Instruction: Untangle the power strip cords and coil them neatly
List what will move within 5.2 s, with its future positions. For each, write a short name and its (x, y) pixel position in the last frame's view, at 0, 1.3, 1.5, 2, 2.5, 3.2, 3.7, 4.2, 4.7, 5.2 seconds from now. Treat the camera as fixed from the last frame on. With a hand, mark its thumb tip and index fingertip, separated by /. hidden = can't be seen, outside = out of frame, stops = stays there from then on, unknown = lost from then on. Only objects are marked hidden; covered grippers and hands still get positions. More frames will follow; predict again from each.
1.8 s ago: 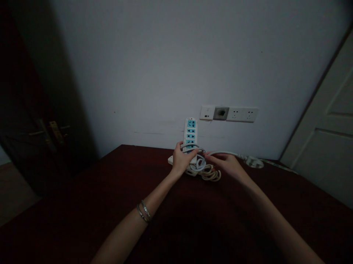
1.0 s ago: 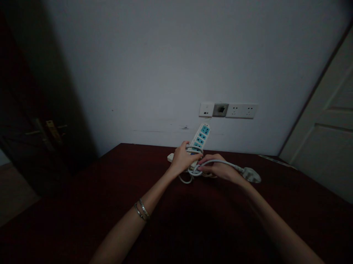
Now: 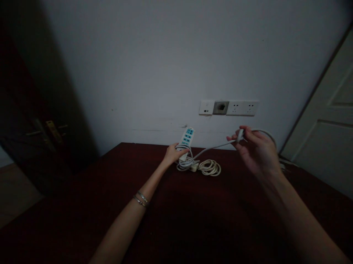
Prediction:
white power strip with blue sockets and grey cord: (186, 143) (177, 125) (180, 125) (186, 126) (189, 127) (178, 128) (178, 131) (178, 135) (178, 137) (179, 142)
left hand: (189, 150)/(184, 147) (187, 133)/(176, 129) (190, 135)/(179, 130) (195, 139)/(182, 129) (195, 143)/(181, 129) (191, 140)/(177, 133) (188, 139)/(179, 135) (185, 137)/(183, 137) (183, 138)/(183, 139) (182, 140)/(184, 142)
right hand: (243, 129)/(240, 131) (194, 153)/(196, 150) (194, 155)/(196, 153) (197, 155)/(197, 153) (194, 155)/(193, 156) (198, 150)/(203, 145) (200, 152)/(203, 147) (203, 150)/(204, 145) (202, 151)/(201, 148) (200, 152)/(201, 149)

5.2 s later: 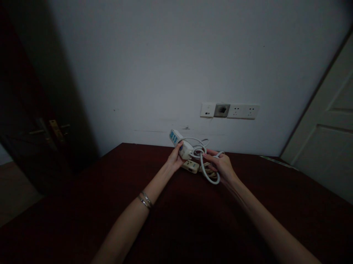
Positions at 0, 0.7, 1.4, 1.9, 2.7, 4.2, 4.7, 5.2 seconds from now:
white power strip with blue sockets and grey cord: (181, 144) (180, 140) (182, 135) (185, 137) (182, 136) (180, 141) stops
left hand: (184, 142)/(186, 144) (189, 144)/(187, 144) (193, 145)/(188, 140) (194, 146)/(191, 142) (193, 144)/(189, 141) (187, 145)/(185, 145) stops
right hand: (203, 154)/(203, 152) (207, 152)/(207, 149) (203, 158)/(201, 155) (206, 163)/(198, 154) (206, 155)/(207, 147) (202, 158)/(204, 150) (201, 161)/(201, 152) (202, 155)/(202, 151)

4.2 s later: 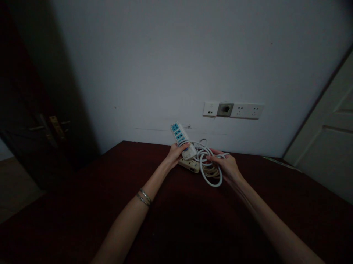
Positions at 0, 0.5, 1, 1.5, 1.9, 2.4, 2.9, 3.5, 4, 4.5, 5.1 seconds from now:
left hand: (190, 144)/(188, 144) (187, 144)/(188, 146) (188, 143)/(189, 144) (187, 143)/(186, 142) (187, 142)/(186, 142) (185, 143)/(189, 144) (185, 141)/(186, 141) (186, 145)/(188, 143) (188, 152)/(192, 149) (191, 153)/(188, 146) (183, 146)/(177, 138)
right hand: (206, 157)/(207, 150) (205, 161)/(204, 151) (206, 155)/(205, 151) (206, 153)/(205, 151) (207, 152)/(207, 151) (206, 152)/(205, 151) (206, 153)/(205, 150) (209, 153)/(210, 149) (212, 157)/(209, 152) (250, 131)/(245, 140) (319, 122)/(338, 149)

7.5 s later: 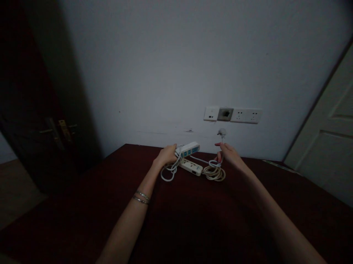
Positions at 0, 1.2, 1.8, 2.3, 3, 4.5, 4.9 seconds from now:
white power strip with blue sockets and grey cord: (185, 151) (197, 142) (195, 168) (199, 189) (196, 183) (200, 185) (198, 186)
left hand: (178, 159)/(179, 149) (190, 154)/(196, 151) (196, 172)/(197, 169) (185, 189)/(190, 185) (172, 150)/(179, 156) (189, 168)/(187, 162) (187, 169)/(187, 166)
right hand: (219, 143)/(214, 145) (236, 139)/(231, 140) (206, 159)/(204, 159) (200, 183)/(194, 183) (194, 169)/(193, 172) (199, 168)/(197, 167) (200, 169)/(199, 167)

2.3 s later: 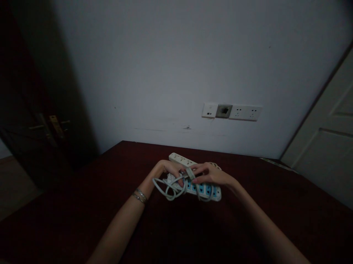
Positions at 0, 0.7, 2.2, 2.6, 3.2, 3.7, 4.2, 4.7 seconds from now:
left hand: (180, 187)/(185, 183) (168, 147)/(176, 154) (185, 166)/(183, 160) (184, 167)/(183, 164) (185, 164)/(184, 164) (182, 162)/(182, 163) (183, 162)/(186, 163) (186, 163)/(182, 167)
right hand: (195, 182)/(189, 182) (190, 167)/(189, 170) (195, 167)/(193, 165) (196, 167)/(195, 165) (195, 166)/(194, 163) (191, 171)/(187, 172) (191, 172)/(189, 173) (190, 174)/(189, 168)

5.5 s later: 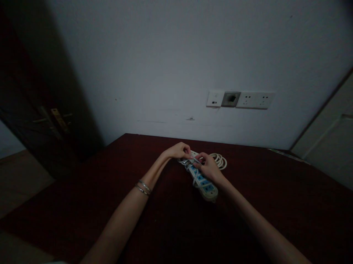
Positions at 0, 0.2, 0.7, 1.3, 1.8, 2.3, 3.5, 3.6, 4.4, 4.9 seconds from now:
white power strip with blue sockets and grey cord: (201, 181) (203, 180) (202, 181) (202, 180) (204, 180) (203, 176) (194, 181) (194, 181) (199, 137) (205, 136)
left hand: (193, 159)/(189, 157) (195, 158)/(191, 156) (191, 160)/(192, 156) (189, 157)/(191, 156) (192, 158)/(195, 158) (181, 156)/(188, 159) (160, 152)/(165, 152) (161, 152)/(165, 153) (160, 152)/(165, 154) (159, 147)/(163, 144)
right hand: (194, 164)/(195, 160) (196, 162)/(197, 159) (196, 162)/(197, 160) (194, 162)/(197, 160) (200, 160)/(200, 159) (202, 154)/(202, 157) (198, 190)/(208, 193) (200, 191)/(208, 192) (204, 141)/(206, 144) (212, 138)/(211, 142)

